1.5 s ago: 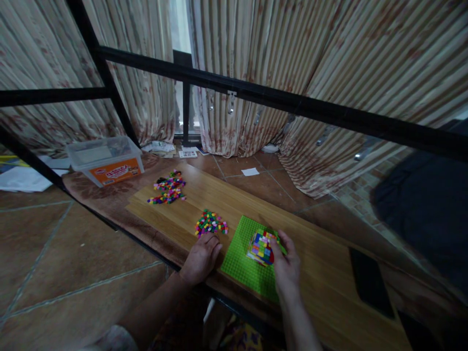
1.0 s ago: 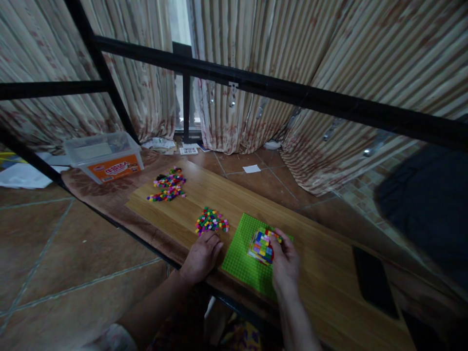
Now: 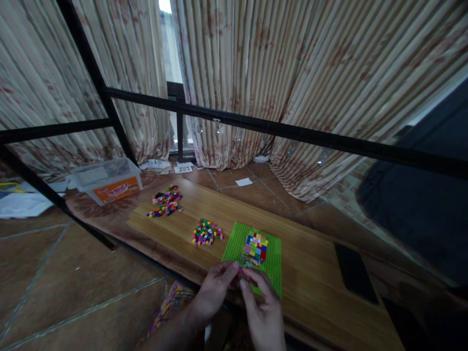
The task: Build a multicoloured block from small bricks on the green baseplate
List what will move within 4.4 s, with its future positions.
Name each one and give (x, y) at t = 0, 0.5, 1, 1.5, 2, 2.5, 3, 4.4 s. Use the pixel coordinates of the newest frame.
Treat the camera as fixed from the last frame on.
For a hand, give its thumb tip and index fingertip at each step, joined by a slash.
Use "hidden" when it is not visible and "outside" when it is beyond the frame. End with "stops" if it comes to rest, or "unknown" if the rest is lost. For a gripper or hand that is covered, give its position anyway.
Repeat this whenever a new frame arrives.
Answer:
small pink brick: (240, 272) (254, 278) (272, 269) (261, 243) (260, 242) (268, 244) (264, 242) hidden
left hand: (239, 263)/(241, 277) (251, 270)/(255, 286) (238, 267)/(238, 276) (226, 259)/(223, 268) (224, 259)/(222, 268) (222, 259)/(221, 269) (223, 260)/(221, 270) (207, 252)/(208, 261)
right hand: (245, 283)/(243, 271) (259, 282)/(256, 276) (276, 271)/(271, 266) (267, 244)/(264, 243) (264, 242)/(264, 242) (271, 242)/(271, 238) (264, 240)/(267, 236) (264, 238)/(268, 233)

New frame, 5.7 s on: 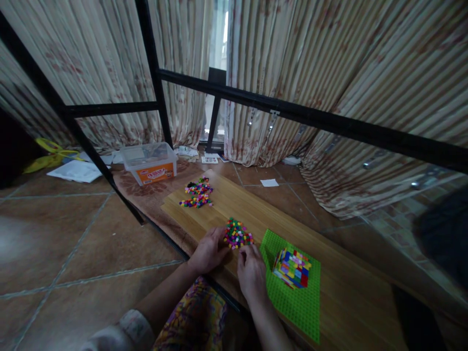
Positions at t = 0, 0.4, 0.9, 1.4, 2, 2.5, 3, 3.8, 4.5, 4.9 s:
small pale brick: hidden hidden (290, 275) (313, 264) (303, 261) (304, 263) (303, 262) hidden hidden hidden
left hand: (227, 249)/(229, 230) (233, 248)/(232, 227) (231, 229)/(227, 220) (225, 216)/(222, 212) (223, 216)/(222, 215) (222, 216)/(222, 215) (223, 216)/(222, 216) (222, 218)/(223, 219) stops
right hand: (243, 252)/(237, 252) (242, 251)/(235, 247) (295, 284)/(288, 276) (319, 271)/(310, 266) (310, 265)/(305, 261) (308, 265)/(311, 258) (306, 263)/(309, 256) (282, 285)/(282, 275) (247, 237)/(243, 232) (245, 235)/(240, 233)

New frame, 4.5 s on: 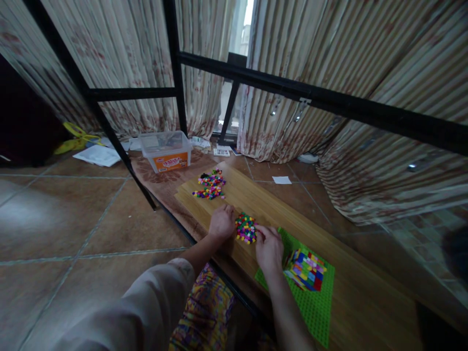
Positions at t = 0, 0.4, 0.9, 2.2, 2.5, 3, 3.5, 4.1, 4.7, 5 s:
small white brick: hidden hidden (262, 231) (320, 330) (342, 306) (322, 268) (322, 267) (326, 267) (321, 264) hidden
right hand: (259, 232)/(255, 227) (257, 230)/(252, 228) (263, 234)/(261, 228) (323, 342)/(311, 323) (344, 310)/(337, 300) (329, 271)/(324, 267) (326, 270)/(325, 266) (333, 268)/(327, 263) (328, 266)/(323, 263) (333, 269)/(326, 263)

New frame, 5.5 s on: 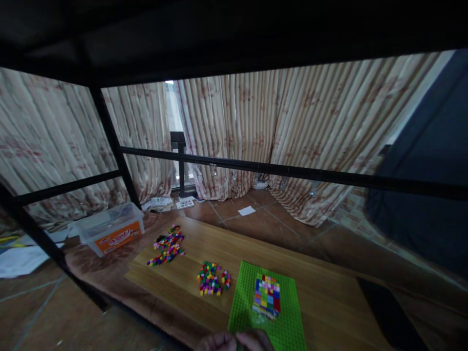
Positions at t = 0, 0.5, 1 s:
small green brick: hidden outside (283, 335)

